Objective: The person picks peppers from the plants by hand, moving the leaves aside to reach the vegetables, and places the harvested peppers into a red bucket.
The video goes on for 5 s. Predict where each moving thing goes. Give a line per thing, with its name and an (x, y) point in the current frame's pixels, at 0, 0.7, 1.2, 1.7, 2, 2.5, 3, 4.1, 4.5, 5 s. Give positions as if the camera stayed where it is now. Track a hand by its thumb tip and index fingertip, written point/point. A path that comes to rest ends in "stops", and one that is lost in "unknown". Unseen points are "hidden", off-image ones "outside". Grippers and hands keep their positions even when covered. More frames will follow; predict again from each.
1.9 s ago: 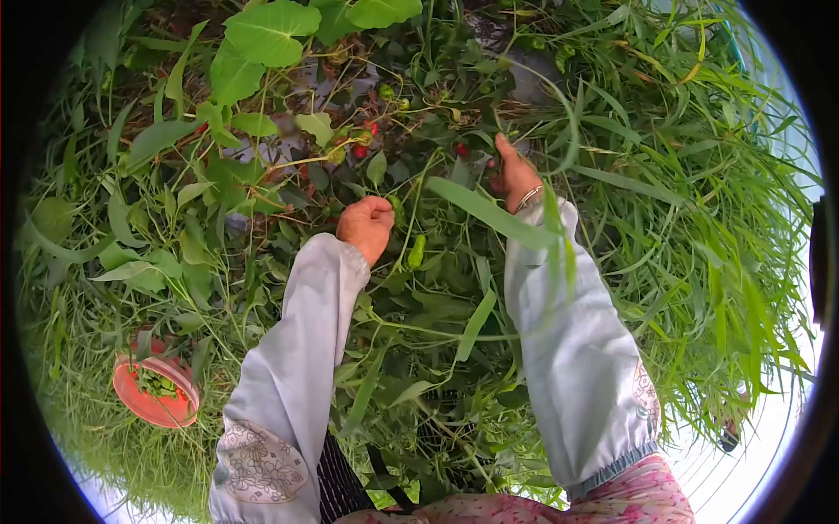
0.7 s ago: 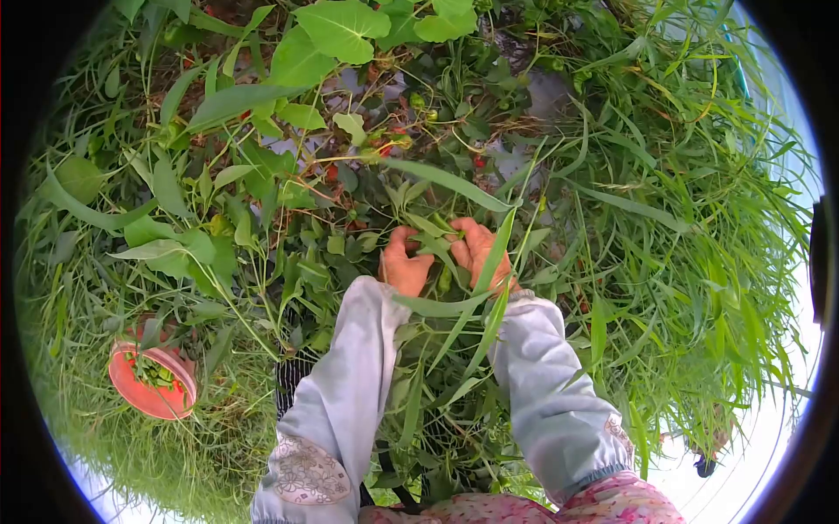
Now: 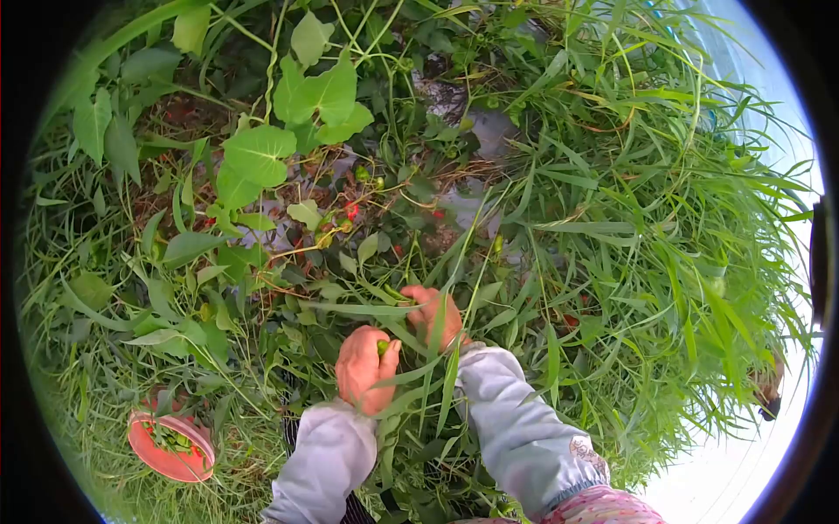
handful of green peppers: (383, 347) (403, 301) hidden hidden hidden (345, 215) (410, 169) (384, 208) (427, 245) (439, 343)
leafy pepper plant: (409, 314) (431, 320) (447, 307) (439, 164) (435, 141) (436, 229) (430, 248) (443, 269) (461, 267) (442, 272)
left hand: (394, 348)/(388, 340) (413, 315)/(399, 306) (388, 304)/(392, 285) (377, 316)/(382, 294) (364, 300)/(372, 281) (370, 216)/(366, 215) (432, 170)/(429, 178) (412, 212)/(405, 199) (448, 257)/(438, 245) (438, 335)/(437, 305)
right hand: (406, 308)/(408, 291) (426, 291)/(415, 291) (512, 317)/(494, 280) (459, 120)/(471, 115) (445, 125)/(449, 117) (431, 222)/(430, 205) (428, 227)/(425, 207) (428, 222)/(417, 212) (406, 241)/(407, 213) (408, 236)/(404, 221)

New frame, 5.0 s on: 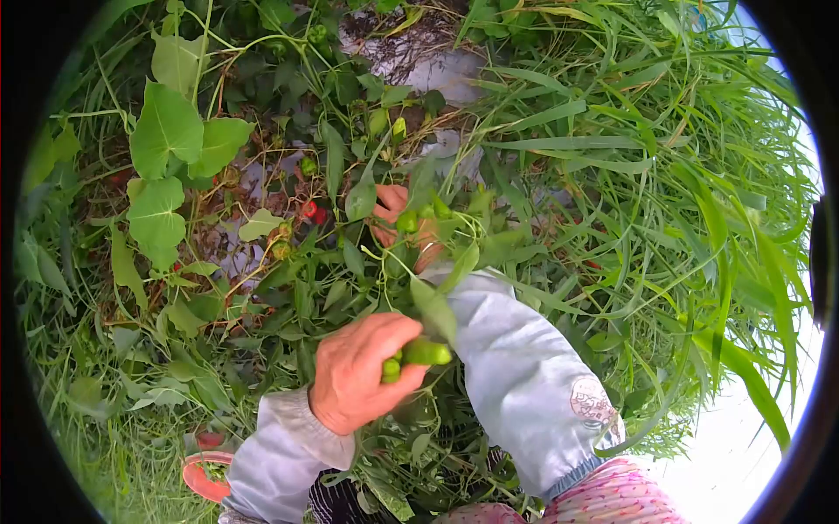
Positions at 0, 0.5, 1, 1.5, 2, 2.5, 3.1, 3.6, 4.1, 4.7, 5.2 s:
handful of green peppers: (414, 356) (428, 234) (450, 261) (387, 411) (218, 510) hidden hidden hidden hidden hidden hidden
leafy pepper plant: (426, 249) (448, 263) (448, 257) (406, 265) (399, 273) (393, 281) (431, 264) (432, 268) (371, 235) (364, 223) (339, 233)
left hand: (413, 347)/(400, 315) (426, 255)/(414, 234) (438, 280)/(429, 237) (406, 440)/(365, 390) (221, 508)/(219, 503) (217, 481)/(214, 479) (344, 251)/(349, 234) (416, 275)/(425, 248) (413, 266)/(405, 237) (308, 203)/(307, 188) (285, 224)/(286, 219)
right hand: (374, 220)/(367, 204) (406, 207)/(399, 188) (383, 231)/(376, 206) (397, 240)/(383, 216) (431, 207)/(416, 183) (386, 216)/(373, 196) (391, 221)/(385, 200) (437, 174)/(428, 166) (367, 161)/(358, 136) (374, 167)/(367, 141) (369, 167)/(372, 158)

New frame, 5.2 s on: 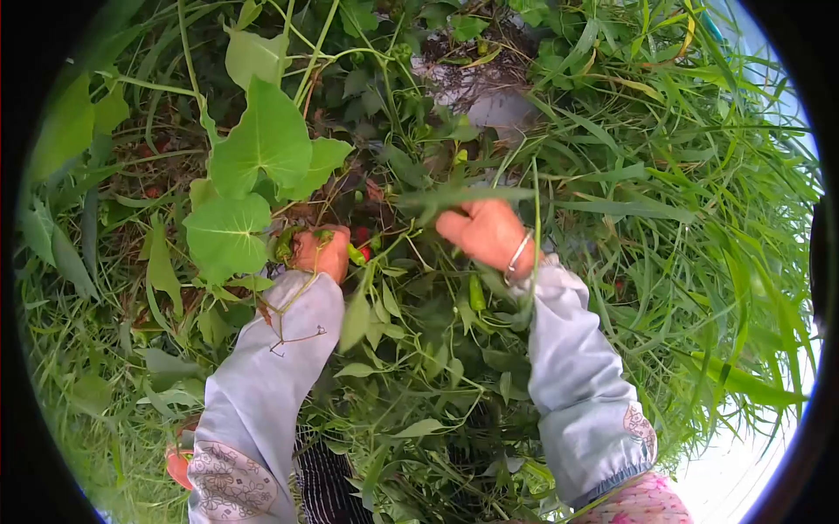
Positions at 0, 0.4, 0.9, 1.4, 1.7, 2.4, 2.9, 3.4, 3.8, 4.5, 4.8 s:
leafy pepper plant: (413, 275) (413, 275) (413, 275) (432, 185) (458, 145) (430, 152) (423, 128) (383, 167) (388, 166) (387, 181) (390, 181)
left hand: (331, 250)/(332, 245) (336, 237)/(331, 227) (342, 254)/(340, 235) (351, 218)/(353, 194) (420, 173)/(427, 147) (417, 222)/(417, 209) (443, 148)/(426, 142) (376, 164)/(382, 173) (373, 168)/(391, 183) (381, 185)/(381, 186) (383, 189)/(382, 189)
right hand: (440, 219)/(442, 209) (463, 200)/(446, 189) (378, 136)/(400, 128) (459, 163)/(457, 164) (440, 174)/(449, 166) (441, 152)/(429, 166) (436, 164)/(430, 165) (479, 231)/(470, 221) (471, 187)/(466, 170) (419, 179)/(415, 154) (427, 176)/(438, 157)

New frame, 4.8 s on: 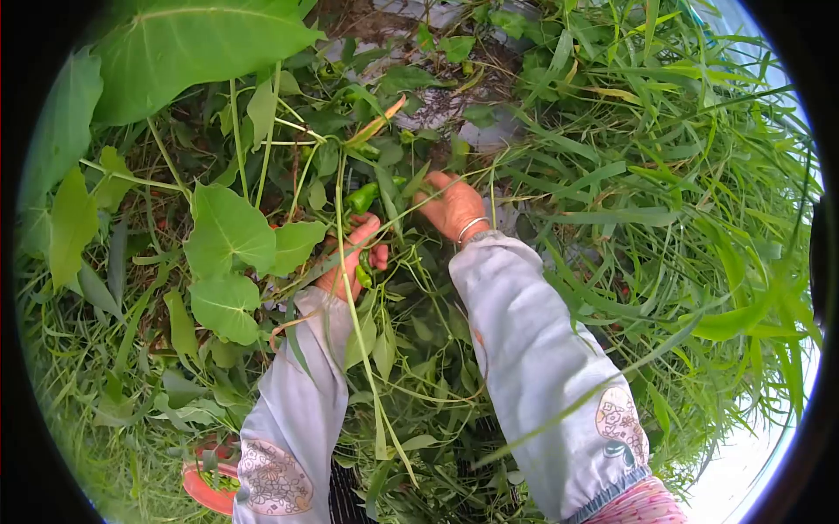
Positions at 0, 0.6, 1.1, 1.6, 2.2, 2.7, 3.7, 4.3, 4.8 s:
few green peppers: hidden hidden hidden (485, 347) (497, 264) (501, 210) (463, 270) hidden hidden
leafy pepper plant: (380, 210) (391, 201) (390, 206) (411, 222) (425, 235) (425, 232) (399, 221) (366, 231) (375, 236)
left hand: (372, 219)/(372, 219) (383, 219)/(380, 223) (382, 225)/(381, 228) (403, 242)/(402, 242) (409, 265)/(412, 258) (408, 258)/(409, 251) (408, 250)/(407, 243) (372, 341)/(380, 317) (373, 264)/(379, 239)
right hand: (417, 202)/(428, 182) (432, 224)/(433, 216) (411, 223)/(408, 214) (468, 331)/(461, 322) (476, 184)/(495, 179) (483, 235)/(488, 213) (459, 292)/(452, 257) (410, 268)/(403, 233) (403, 282)/(401, 245)

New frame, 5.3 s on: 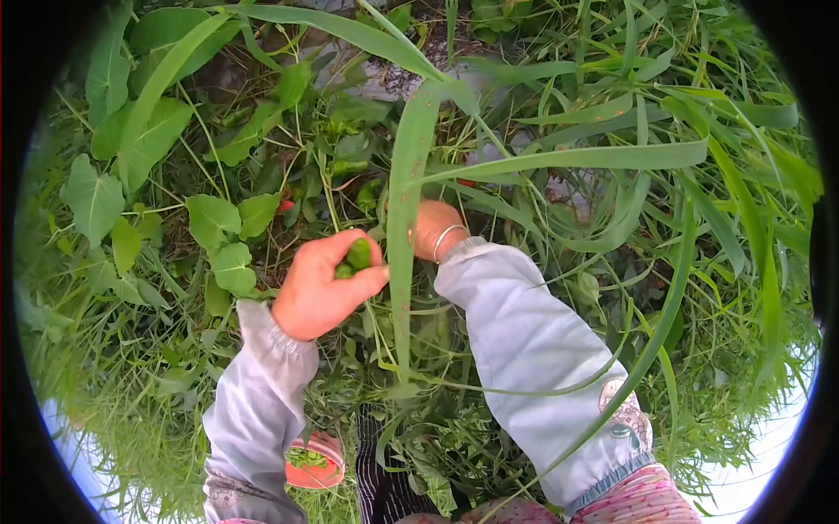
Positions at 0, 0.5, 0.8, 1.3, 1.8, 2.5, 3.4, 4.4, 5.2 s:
handful of green peppers: (354, 258) (377, 215) (386, 199) (411, 191) (360, 217) (275, 263) (260, 486) hidden hidden
few green peppers: hidden hidden hidden hidden hidden (417, 200) (251, 468) hidden hidden
leafy pepper plant: (374, 196) (375, 170) (366, 169) (376, 194) (387, 219) (377, 226) hidden (314, 393) (372, 355)
left hand: (379, 273)/(373, 262) (383, 210)/(369, 201) (397, 223)/(379, 200) (400, 228)/(406, 204) (352, 201)/(355, 175) (274, 283)/(290, 229) (258, 495)/(254, 469) (293, 442)/(293, 441) (354, 391)/(358, 380)
right hand: (399, 240)/(394, 209) (397, 241)/(400, 220) (398, 241)/(400, 218) (399, 243)/(403, 223) (397, 240)/(401, 216) (401, 214)/(401, 182) (252, 475)/(253, 463) (283, 373)/(278, 363) (383, 316)/(371, 297)

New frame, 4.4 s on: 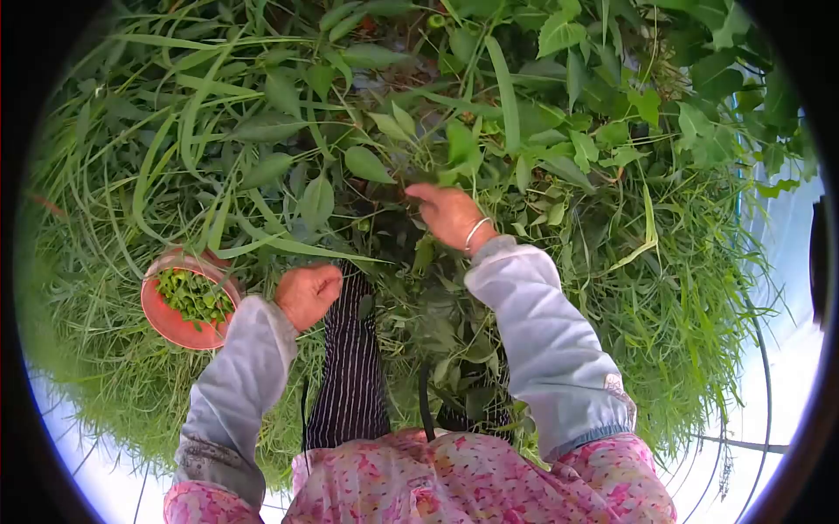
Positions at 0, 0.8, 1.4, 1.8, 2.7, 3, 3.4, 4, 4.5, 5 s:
leafy pepper plant: (452, 249) (489, 250) (501, 228) (528, 207) (556, 200) (556, 200) (591, 142) (593, 219) (602, 219) (611, 218)
left hand: (337, 283)/(335, 281) (432, 264)/(441, 257) (471, 233)/(472, 227) (514, 242)/(514, 239) (470, 135)/(469, 130) (437, 116)/(436, 112) (466, 137)/(470, 130) (549, 185)/(555, 179) (587, 208)/(592, 185) (582, 221)/(586, 205)
right hand: (421, 207)/(409, 192) (528, 236)/(527, 218) (545, 248)/(540, 238) (512, 218)/(514, 194) (575, 184)/(582, 170) (578, 158)/(588, 149) (558, 133)/(573, 120) (592, 230)/(595, 225) (575, 208)/(576, 196) (580, 219)/(586, 204)

